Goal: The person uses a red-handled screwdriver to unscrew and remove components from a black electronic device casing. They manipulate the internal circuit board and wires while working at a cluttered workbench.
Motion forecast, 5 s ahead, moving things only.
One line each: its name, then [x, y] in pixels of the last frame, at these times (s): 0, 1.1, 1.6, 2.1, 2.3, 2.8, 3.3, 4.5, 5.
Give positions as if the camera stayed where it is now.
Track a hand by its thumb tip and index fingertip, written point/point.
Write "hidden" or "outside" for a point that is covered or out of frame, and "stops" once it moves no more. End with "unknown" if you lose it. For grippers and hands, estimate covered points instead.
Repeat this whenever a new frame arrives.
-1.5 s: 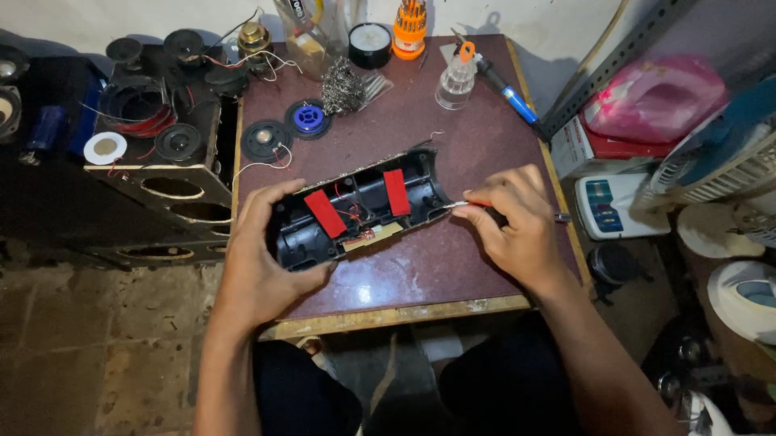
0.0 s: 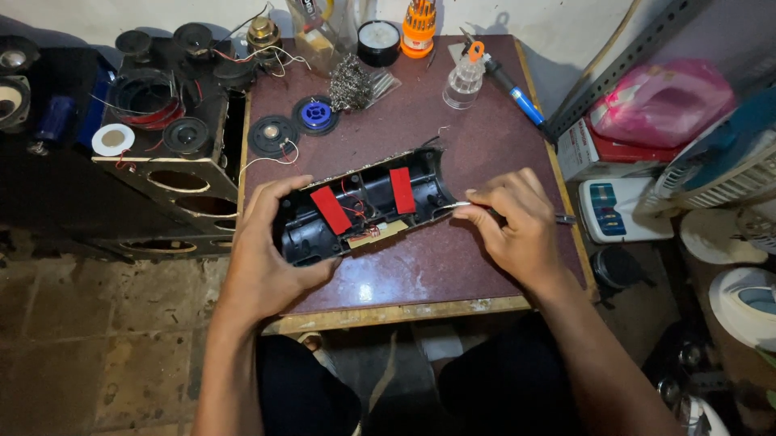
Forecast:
red-handled screwdriver: [478, 205] [487, 202] [487, 205] [485, 205] [486, 212] [476, 218] [479, 206] [494, 206] [492, 206]
left hand: [332, 264]/[308, 180] [336, 264]/[310, 176] [335, 264]/[309, 177] [334, 267]/[308, 175] [334, 265]/[309, 177] [335, 263]/[308, 176] [335, 263]/[310, 180] [342, 271]/[308, 187] [347, 271]/[315, 182]
right hand: [452, 205]/[468, 198] [461, 197]/[473, 191] [462, 204]/[474, 196] [460, 203]/[471, 196] [460, 215]/[473, 201] [454, 219]/[463, 207] [469, 207]/[479, 202] [463, 211]/[495, 180] [460, 215]/[475, 195]

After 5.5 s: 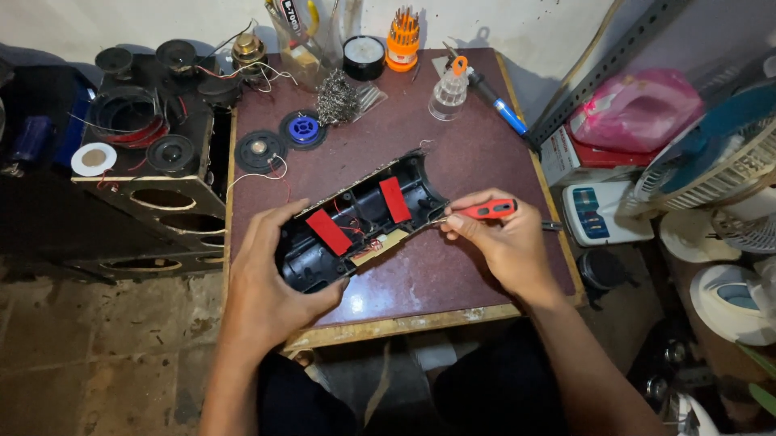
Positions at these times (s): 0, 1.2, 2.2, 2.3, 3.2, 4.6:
red-handled screwdriver: [479, 211] [516, 221] [494, 195] [487, 198] [479, 190] [455, 183]
slim metal utility knife: [549, 226] [488, 217] [488, 172] [488, 172] [488, 172] [468, 202]
left hand: [340, 285]/[306, 199] [335, 284]/[304, 198] [338, 280]/[300, 201] [341, 279]/[297, 199] [339, 279]/[299, 198] [343, 273]/[290, 209]
right hand: [446, 218]/[451, 205] [498, 211]/[488, 205] [469, 199]/[459, 203] [451, 203]/[458, 211] [451, 202]/[458, 205] [476, 214]/[463, 181]

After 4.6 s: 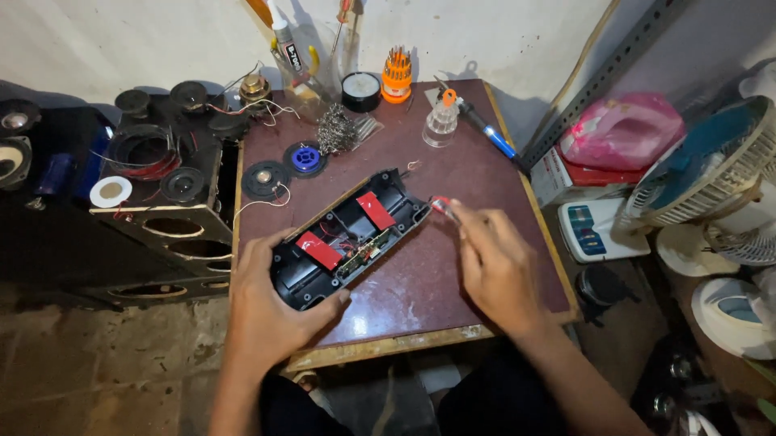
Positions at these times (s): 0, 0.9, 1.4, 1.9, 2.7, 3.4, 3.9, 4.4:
red-handled screwdriver: [446, 206] [500, 157] stops
slim metal utility knife: [458, 223] [448, 226] [450, 225] [452, 224] [446, 227] [445, 224] [434, 231] [429, 240]
right hand: [467, 234]/[453, 204] [464, 240]/[448, 213] [463, 232]/[452, 211] [462, 237]/[448, 214] [460, 239]/[443, 216] [452, 235]/[443, 210] [438, 241]/[429, 220] [436, 250]/[424, 227]

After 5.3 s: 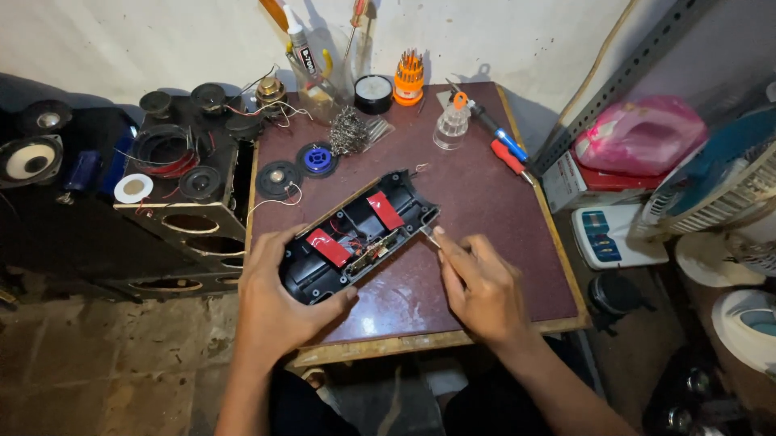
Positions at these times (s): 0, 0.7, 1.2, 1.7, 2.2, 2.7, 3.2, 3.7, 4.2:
red-handled screwdriver: [512, 161] [512, 161] [512, 161] [512, 161] [512, 161] [508, 159] [505, 168] [520, 157] [583, 196]
slim metal utility knife: [438, 246] [438, 244] [430, 256] [493, 230] [483, 220] [502, 245] stops
right hand: [445, 255]/[436, 230] [435, 247]/[427, 223] [421, 261]/[413, 240] [481, 232]/[479, 213] [478, 221]/[471, 204] [512, 178]/[520, 164] [515, 182]/[523, 175] [538, 169]/[533, 167] [584, 150]/[584, 155]

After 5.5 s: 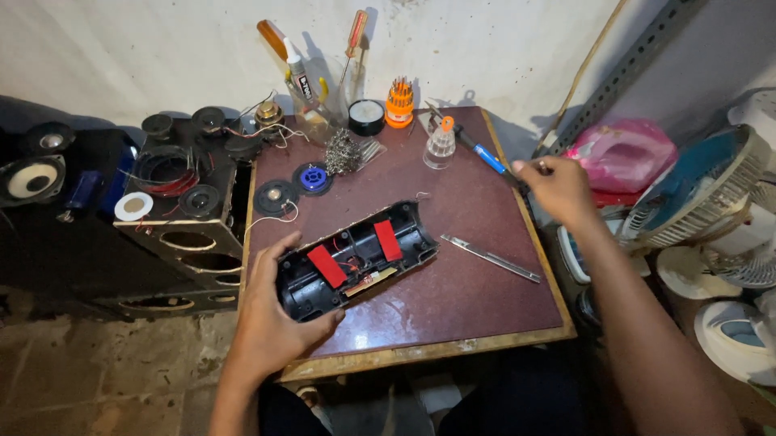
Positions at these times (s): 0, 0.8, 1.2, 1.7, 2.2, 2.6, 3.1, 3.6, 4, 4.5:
red-handled screwdriver: [538, 168] [471, 250] [472, 253] [484, 257] [480, 239] stops
left hand: [338, 314]/[297, 234] [335, 312]/[302, 242] [329, 311]/[301, 244] [330, 312]/[298, 244] [330, 313]/[304, 242] stops
right hand: [516, 164]/[521, 175] [460, 256]/[457, 241] [462, 255]/[455, 243] [470, 257]/[469, 251] [468, 238]/[465, 242] [465, 241]/[464, 243] [462, 241]/[460, 245] [468, 233]/[471, 239] [466, 239]/[460, 243] [461, 239]/[458, 245]

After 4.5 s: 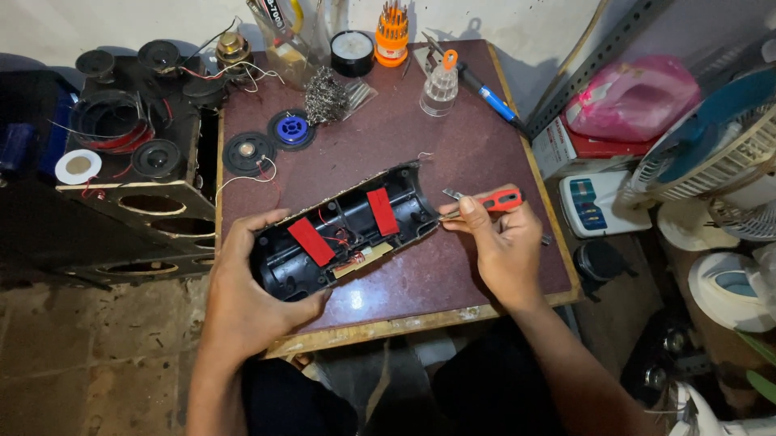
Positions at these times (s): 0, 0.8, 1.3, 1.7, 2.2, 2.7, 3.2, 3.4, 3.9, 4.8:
red-handled screwdriver: [489, 203] [486, 212] [489, 200] [481, 213] [480, 216] [480, 222] [490, 211] stops
right hand: [465, 201]/[461, 207] [457, 209]/[468, 211] [465, 199]/[459, 204] [442, 212]/[461, 215] [447, 216]/[445, 218] [445, 219]/[449, 217] [460, 210]/[452, 214] [456, 211]/[450, 213] [454, 211]/[447, 212] [457, 210]/[456, 207]

